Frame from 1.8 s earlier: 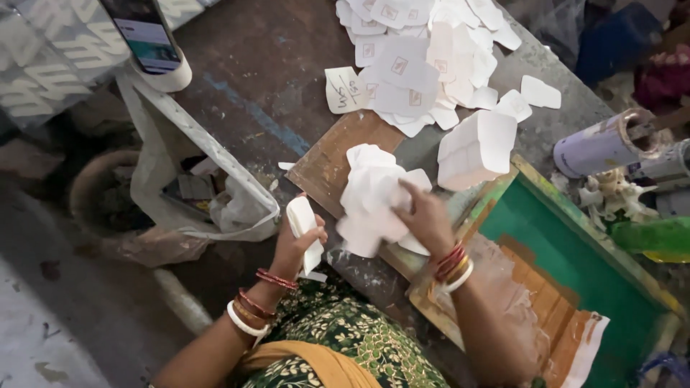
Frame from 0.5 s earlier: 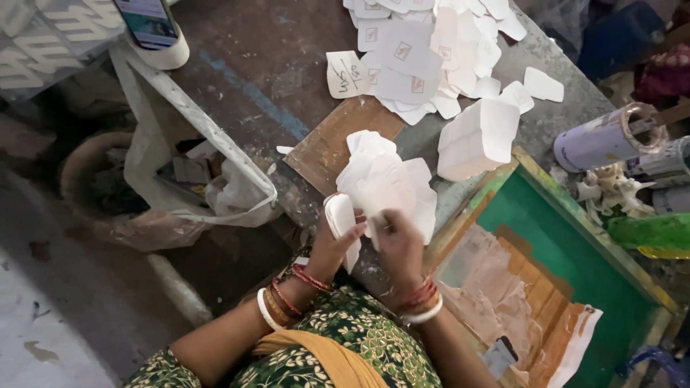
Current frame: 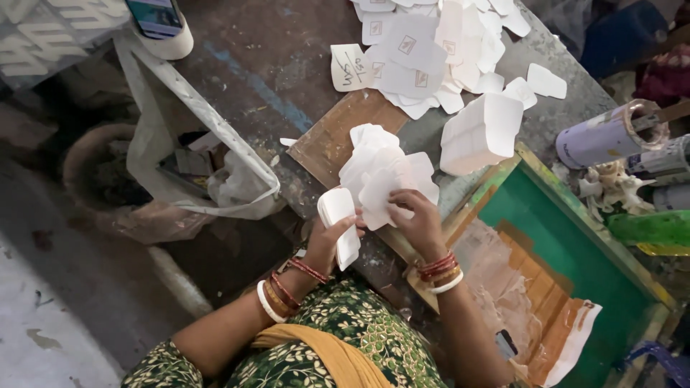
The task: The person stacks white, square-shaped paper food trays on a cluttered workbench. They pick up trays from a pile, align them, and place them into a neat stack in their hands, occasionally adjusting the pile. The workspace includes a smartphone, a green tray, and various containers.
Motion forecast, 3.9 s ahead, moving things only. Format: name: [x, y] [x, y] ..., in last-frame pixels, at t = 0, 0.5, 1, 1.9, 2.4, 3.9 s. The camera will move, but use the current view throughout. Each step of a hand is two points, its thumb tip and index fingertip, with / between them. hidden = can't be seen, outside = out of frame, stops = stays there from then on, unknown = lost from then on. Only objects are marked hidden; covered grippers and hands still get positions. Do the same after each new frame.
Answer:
left hand: [351, 218]/[346, 192] [353, 222]/[352, 201] [353, 220]/[348, 197] [333, 209]/[349, 206] [343, 219]/[357, 211] [348, 217]/[355, 208]
right hand: [390, 206]/[391, 198] [394, 211]/[395, 202] [391, 204]/[401, 177] [382, 217]/[375, 200] [382, 221]/[388, 213] [401, 208]/[411, 209]

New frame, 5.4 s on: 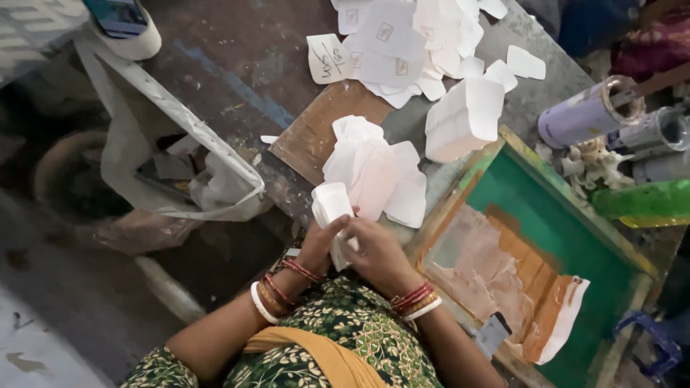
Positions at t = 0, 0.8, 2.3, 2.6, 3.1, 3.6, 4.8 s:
stack of white paper pieces: [334, 213] [330, 228] [330, 225] [324, 225] stops
left hand: [344, 218]/[349, 209] [334, 221]/[348, 209] [332, 216]/[351, 208] [321, 210]/[336, 203] [328, 220]/[340, 206] [330, 219]/[342, 207] [301, 213]/[338, 199]
right hand: [353, 238]/[359, 228] [361, 210]/[377, 193] [361, 213]/[367, 202] [368, 214]/[380, 209] [362, 181]/[378, 170] [360, 205]/[363, 196] [375, 202]/[376, 199]

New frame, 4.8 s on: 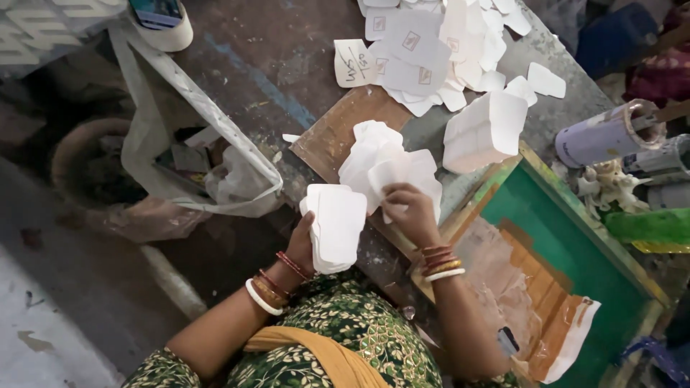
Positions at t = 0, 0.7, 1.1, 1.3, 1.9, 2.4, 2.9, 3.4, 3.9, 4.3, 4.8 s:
stack of white paper pieces: [335, 226] [340, 212] [335, 217] [336, 217] [332, 211] [333, 220] [336, 221] [334, 219] [331, 210] [338, 223] [341, 228]
white paper piece: [385, 183] [346, 207] hidden hidden hidden hidden hidden hidden hidden hidden hidden
white paper piece: hidden [387, 185] [385, 184] [385, 184] [337, 206] hidden hidden hidden hidden hidden hidden
white paper piece: hidden hidden hidden hidden [388, 173] [397, 185] [384, 181] [383, 184] [338, 202] hidden hidden
left hand: [312, 210]/[349, 198] [353, 224]/[356, 201] [342, 216]/[348, 197] [344, 216]/[349, 198] [342, 214]/[345, 196] [336, 214]/[347, 198] [341, 215]/[353, 201] [338, 213]/[346, 196] [334, 212]/[339, 195] [333, 211]/[353, 199] [334, 216]/[361, 214]
right hand: [385, 204]/[387, 201] [359, 226]/[357, 215] [375, 200]/[400, 176] [376, 195]/[397, 178] [338, 230]/[340, 219] [396, 194]/[401, 187] [379, 198]/[384, 190] [393, 191]/[403, 189] [352, 215]/[352, 207] [412, 197]/[418, 186] [418, 202]/[416, 186]

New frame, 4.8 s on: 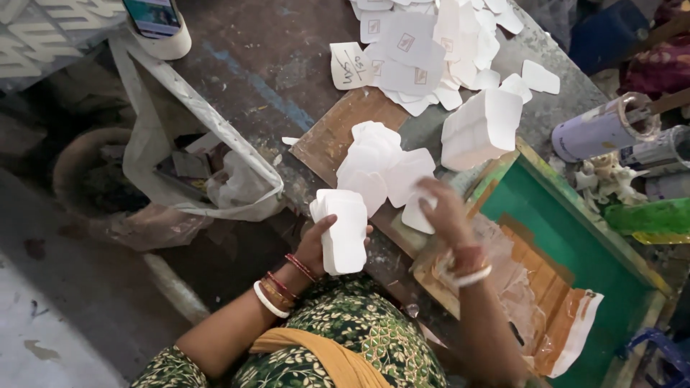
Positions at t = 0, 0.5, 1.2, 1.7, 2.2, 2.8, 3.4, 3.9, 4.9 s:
stack of white paper pieces: [342, 230] [335, 223] [313, 219] [340, 219] [332, 225] [318, 219] [330, 223] stops
white paper piece: hidden hidden [375, 230] [348, 214] hidden hidden hidden hidden hidden
white paper piece: hidden hidden hidden hidden hidden hidden [376, 182] [342, 218] hidden
left hand: [335, 218]/[361, 215] [318, 205]/[352, 203] [300, 204]/[322, 193] [342, 222]/[353, 210] [319, 212]/[343, 202] [303, 209]/[333, 199] [320, 212]/[346, 203] [325, 215]/[343, 205] [319, 211]/[342, 202]
right hand: [417, 201]/[415, 186] [394, 213]/[386, 200] [375, 224]/[371, 219] [348, 242]/[349, 233] [399, 198]/[401, 192] [381, 177]/[362, 162] [384, 199]/[385, 193] [353, 227]/[350, 215] [375, 206]/[374, 193]

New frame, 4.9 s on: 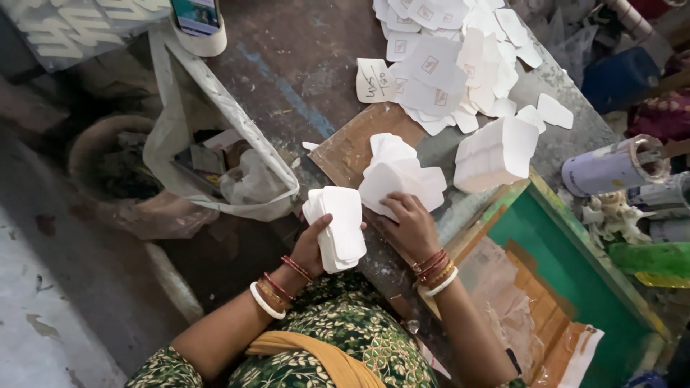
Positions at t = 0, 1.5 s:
white paper piece: [381, 190] [344, 207]
right hand: [383, 215]/[384, 201] [365, 207]/[373, 186]

